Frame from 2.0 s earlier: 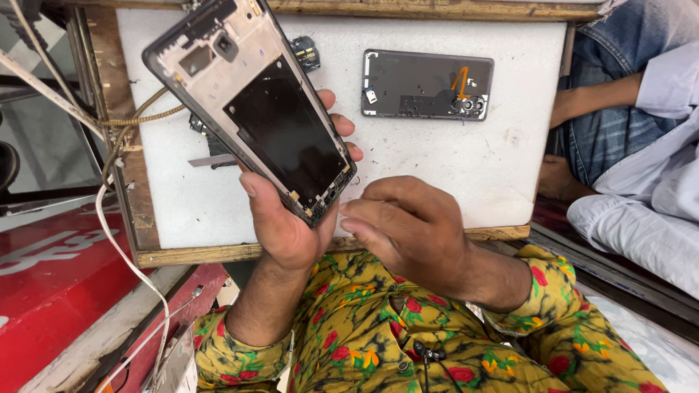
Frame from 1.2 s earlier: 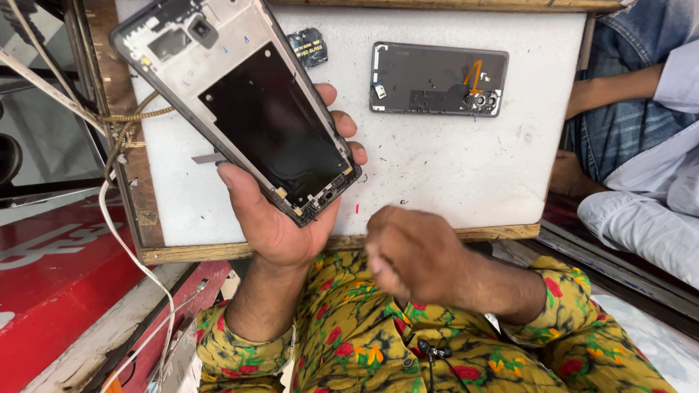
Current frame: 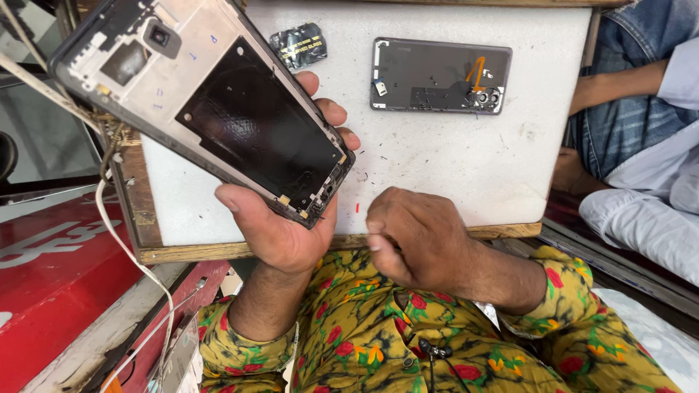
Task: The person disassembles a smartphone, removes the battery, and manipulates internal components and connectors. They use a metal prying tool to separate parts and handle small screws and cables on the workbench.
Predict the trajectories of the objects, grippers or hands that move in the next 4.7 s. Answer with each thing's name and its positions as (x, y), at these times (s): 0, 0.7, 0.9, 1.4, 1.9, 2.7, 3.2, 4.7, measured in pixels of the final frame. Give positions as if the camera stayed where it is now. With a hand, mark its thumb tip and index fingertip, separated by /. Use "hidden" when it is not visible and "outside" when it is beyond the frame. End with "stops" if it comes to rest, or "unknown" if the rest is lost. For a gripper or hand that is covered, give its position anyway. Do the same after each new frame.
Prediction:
smartphone mid-frame chassis: (218, 100) (269, 139) (222, 108) (255, 151) (280, 174) (279, 176) (279, 172) (404, 144)
left hand: (219, 204)/(269, 87) (297, 248)/(310, 101) (233, 215)/(265, 88) (301, 219)/(289, 111) (313, 186)/(285, 127) (312, 183)/(285, 125) (310, 181)/(282, 123) (366, 139)/(355, 125)
right hand: (368, 232)/(371, 227) (352, 234)/(360, 216) (350, 291)/(353, 277) (359, 218)/(344, 211) (381, 203)/(355, 177) (382, 200)/(356, 173) (379, 209)/(356, 160) (500, 71)/(419, 71)

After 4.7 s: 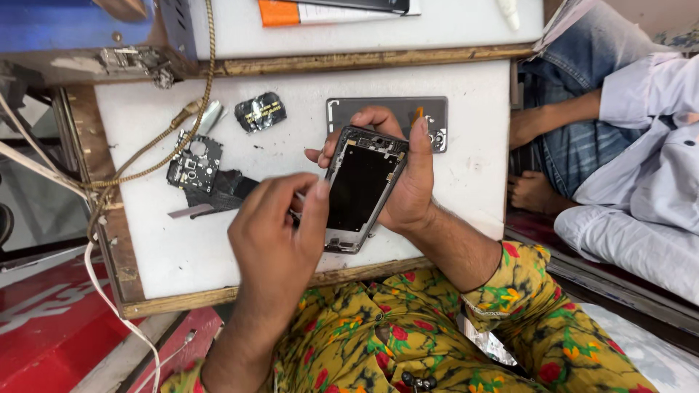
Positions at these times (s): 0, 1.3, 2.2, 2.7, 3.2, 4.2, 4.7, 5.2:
smartphone mid-frame chassis: (358, 188) (347, 193) (350, 200) (348, 203) (351, 203) (346, 202) (351, 193) (361, 191)
left hand: (322, 188)/(311, 177) (318, 177)/(317, 181) (319, 193)/(308, 196) (313, 202)/(306, 187) (319, 197)/(312, 201) (322, 189)/(316, 184) (279, 223)/(264, 214) (321, 223)/(305, 218)
right hand: (428, 121)/(362, 127) (414, 141)/(353, 147) (405, 186)/(352, 163) (403, 188)/(350, 161) (396, 199)/(356, 168) (405, 183)/(365, 162) (430, 139)/(372, 144) (429, 121)/(373, 134)

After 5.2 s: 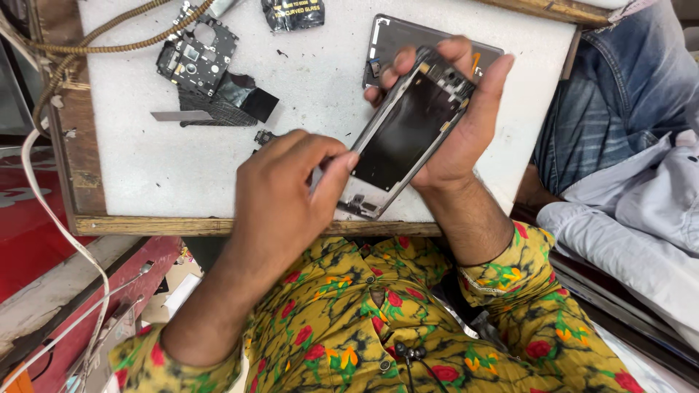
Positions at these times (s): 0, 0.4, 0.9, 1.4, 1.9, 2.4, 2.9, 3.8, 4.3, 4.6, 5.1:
left hand: (355, 159)/(336, 149) (329, 92)/(314, 74) (342, 182)/(344, 154) (349, 169)/(348, 156) (355, 160)/(350, 155) (359, 154)/(346, 159) (358, 151)/(347, 155) (352, 165)/(353, 145) (355, 165)/(358, 146) (370, 133)/(348, 146) (370, 129)/(347, 142)
right hand: (512, 64)/(442, 64) (512, 58)/(440, 63) (511, 55)/(442, 59) (515, 50)/(448, 56) (516, 53)/(451, 59) (512, 56)/(449, 61) (511, 58)/(449, 61) (514, 63)/(452, 69) (511, 68)/(451, 73) (510, 70)/(449, 75) (505, 69)/(446, 78)

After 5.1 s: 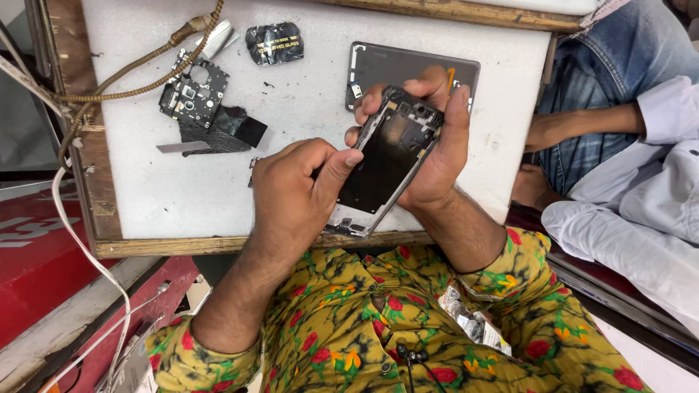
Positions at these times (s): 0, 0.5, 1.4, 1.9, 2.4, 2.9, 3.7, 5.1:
smartphone mid-frame chassis: (384, 160) (384, 161) (379, 166) (377, 169) (374, 172) (372, 171) (367, 173) (375, 171)
left hand: (353, 153)/(334, 166) (354, 152)/(337, 165) (346, 159)/(341, 155) (345, 158)/(337, 162) (345, 165)/(338, 161) (341, 163)/(339, 155) (340, 122)/(332, 125) (351, 198)/(344, 182)
right hand: (466, 91)/(413, 103) (466, 89)/(412, 101) (459, 91)/(408, 105) (457, 96)/(405, 110) (454, 103)/(401, 117) (451, 101)/(401, 115) (446, 96)/(395, 113) (452, 81)/(393, 96)

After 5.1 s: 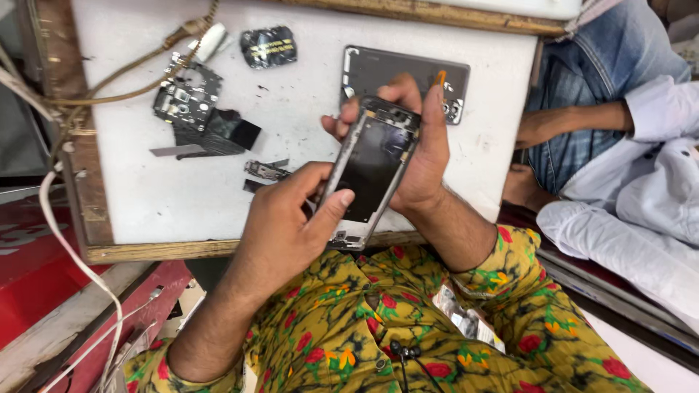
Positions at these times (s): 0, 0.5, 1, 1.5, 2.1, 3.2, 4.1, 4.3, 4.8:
smartphone mid-frame chassis: (369, 171) (238, 99) (251, 101) (251, 98) (250, 97) (256, 110) stops
left hand: (345, 198)/(338, 182) (234, 139)/(235, 139) (258, 145)/(249, 137) (256, 142)/(248, 135) (260, 146)/(251, 136) (290, 148)/(247, 113) stops
right hand: (442, 85)/(386, 98) (338, 181)/(315, 144) (333, 161)/(316, 159) (337, 163)/(311, 153) (334, 163)/(316, 158) (329, 153)/(315, 149) (330, 156)/(326, 168) (332, 165)/(327, 168) (330, 159)/(332, 169)

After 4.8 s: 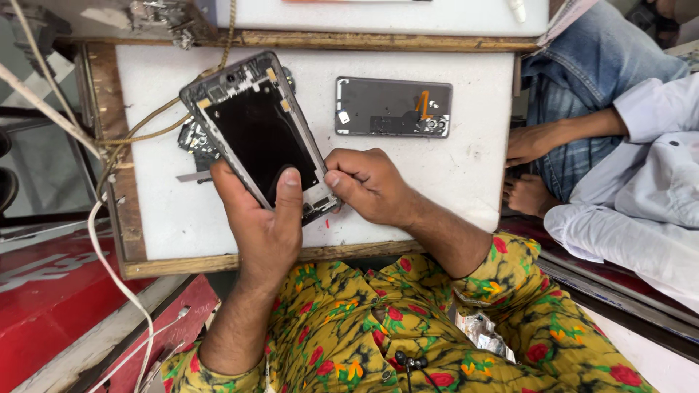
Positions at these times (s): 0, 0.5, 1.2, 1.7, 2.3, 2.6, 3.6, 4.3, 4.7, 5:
smartphone mid-frame chassis: (260, 140) (262, 129) (276, 136) (273, 141) (269, 141) (304, 150) (286, 143) (292, 143) (311, 146) (318, 149)
left hand: (291, 172)/(248, 140) (291, 164)/(252, 136) (302, 168)/(265, 143) (298, 173)/(265, 149) (295, 173)/(262, 149) (325, 181)/(294, 161) (308, 174)/(275, 150) (309, 176)/(279, 159) (323, 179)/(295, 158) (334, 181)/(306, 157)
right hand: (328, 175)/(332, 185) (335, 178)/(332, 169) (337, 168)/(337, 170) (334, 175)/(326, 168) (333, 177)/(323, 170) (348, 153)/(335, 165) (341, 167)/(327, 154) (344, 165)/(335, 161) (356, 149)/(356, 162) (358, 157)/(360, 165)

